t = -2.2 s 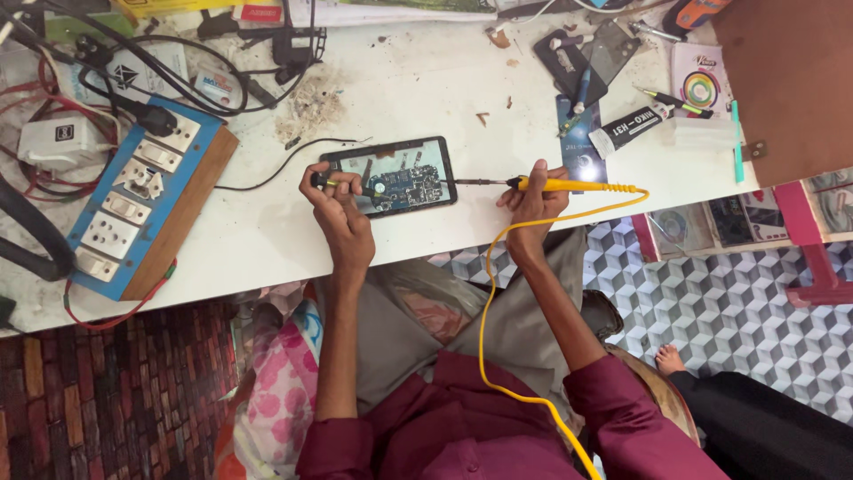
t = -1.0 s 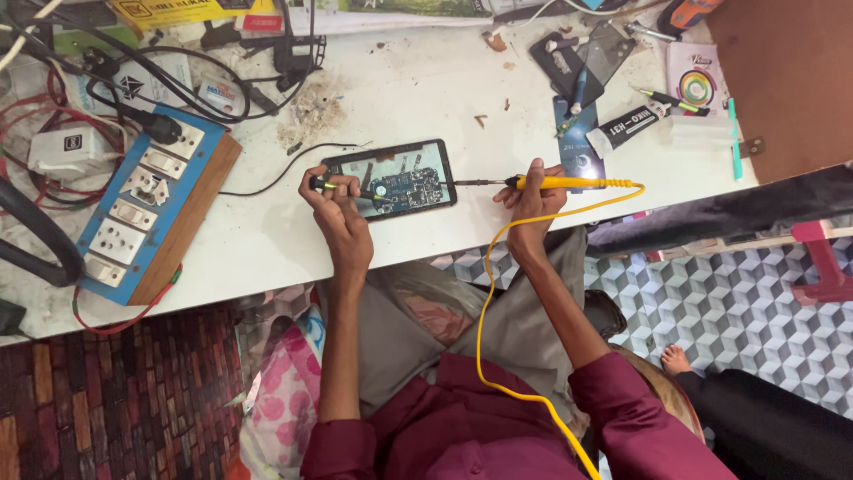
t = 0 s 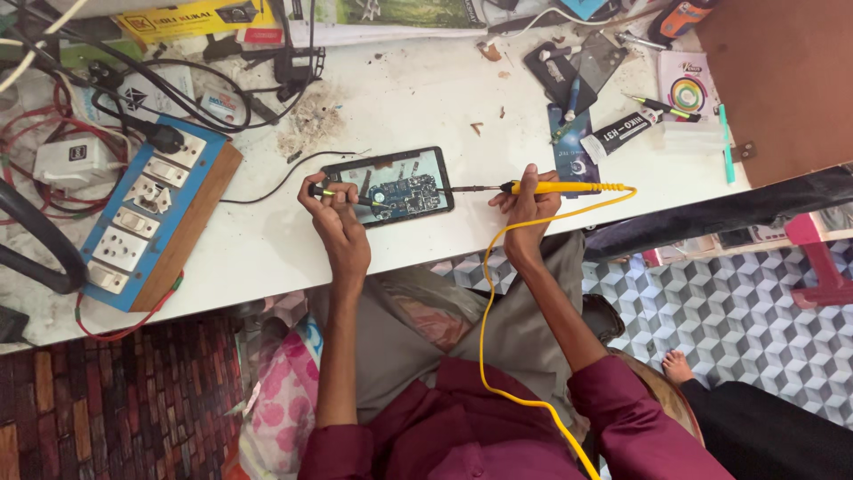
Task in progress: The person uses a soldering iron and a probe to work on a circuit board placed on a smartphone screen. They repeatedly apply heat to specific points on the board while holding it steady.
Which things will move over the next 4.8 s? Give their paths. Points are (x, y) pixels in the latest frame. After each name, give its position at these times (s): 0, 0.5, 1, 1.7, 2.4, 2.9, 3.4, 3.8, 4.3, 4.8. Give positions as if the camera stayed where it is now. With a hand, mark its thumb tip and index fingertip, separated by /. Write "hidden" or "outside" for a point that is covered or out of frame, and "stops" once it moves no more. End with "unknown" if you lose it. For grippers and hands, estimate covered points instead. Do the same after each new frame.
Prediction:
yellow soldering iron: (537, 187) (537, 186) (535, 189) (548, 189) (533, 212) (542, 189) (536, 195) stops
right hand: (534, 165)/(530, 187) (535, 163)/(530, 184) (534, 168)/(529, 188) (560, 177)/(549, 172) (513, 211)/(525, 190) (548, 176)/(535, 183) (542, 178)/(527, 189) (540, 184)/(536, 190) (548, 183)/(536, 187) (540, 185)/(530, 191)

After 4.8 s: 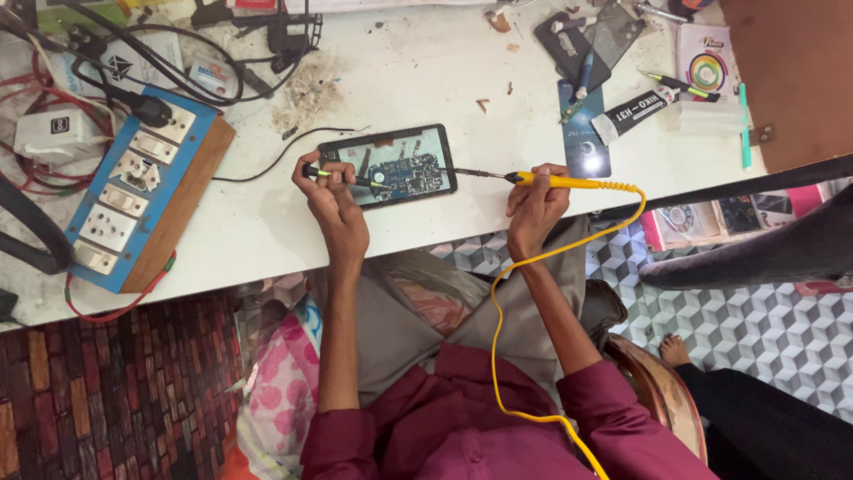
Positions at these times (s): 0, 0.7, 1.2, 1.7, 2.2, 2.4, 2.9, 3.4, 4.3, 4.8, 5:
yellow soldering iron: (541, 180) (539, 181) (536, 184) (534, 170) (533, 166) (533, 143) (522, 108) (529, 153) (553, 171) (545, 181) (542, 184)
right hand: (547, 167)/(536, 173) (541, 168)/(535, 173) (534, 171)/(530, 177) (531, 151)/(532, 174) (527, 149)/(527, 168) (514, 129)/(520, 141) (502, 94)/(518, 127) (506, 138)/(511, 151) (542, 151)/(543, 157) (539, 158)/(536, 180) (534, 164)/(534, 183)

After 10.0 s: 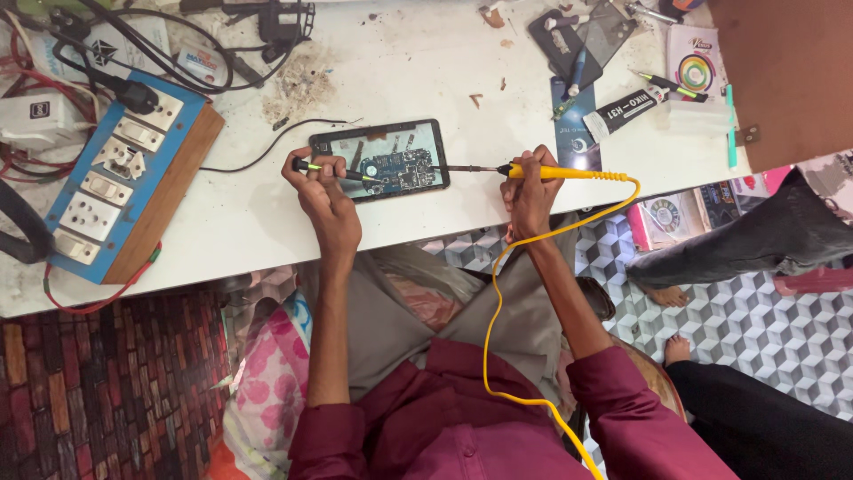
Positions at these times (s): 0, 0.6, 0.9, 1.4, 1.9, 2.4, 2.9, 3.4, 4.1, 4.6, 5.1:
right hand: (528, 153)/(528, 173) (527, 152)/(525, 172) (523, 153)/(520, 173) (511, 160)/(511, 151) (525, 150)/(513, 154) (520, 151)/(512, 152) (533, 151)/(515, 159) (534, 156)/(520, 173) (524, 153)/(518, 161) (524, 158)/(519, 169) (527, 163)/(523, 176)

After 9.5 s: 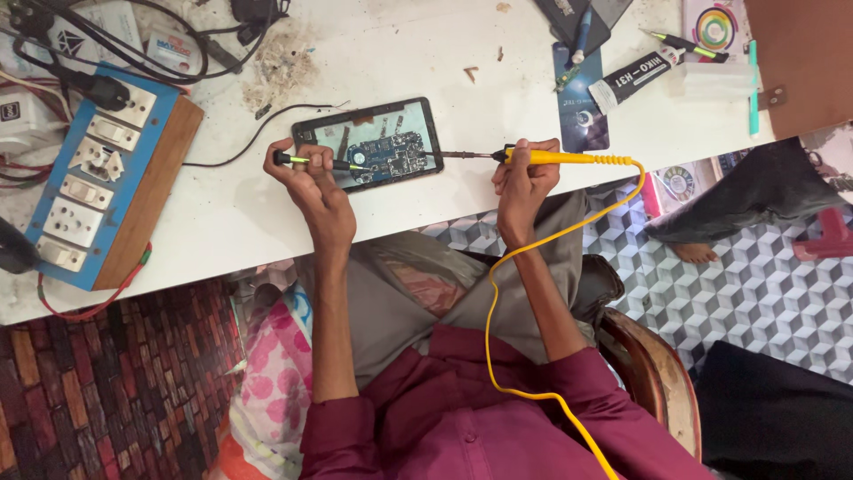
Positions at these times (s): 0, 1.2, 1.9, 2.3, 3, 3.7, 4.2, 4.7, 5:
left hand: (312, 154)/(294, 141) (315, 154)/(298, 142) (316, 151)/(299, 140) (315, 154)/(295, 141) (313, 155)/(295, 140) (312, 153)/(296, 139) (316, 156)/(301, 145) (323, 156)/(308, 142) (328, 156)/(313, 143)
right hand: (524, 138)/(526, 152) (526, 142)/(525, 154) (519, 139)/(521, 149) (524, 144)/(526, 154) (523, 146)/(527, 157) (523, 145)/(526, 156) (523, 137)/(523, 152) (516, 144)/(519, 147) (511, 150)/(540, 136)

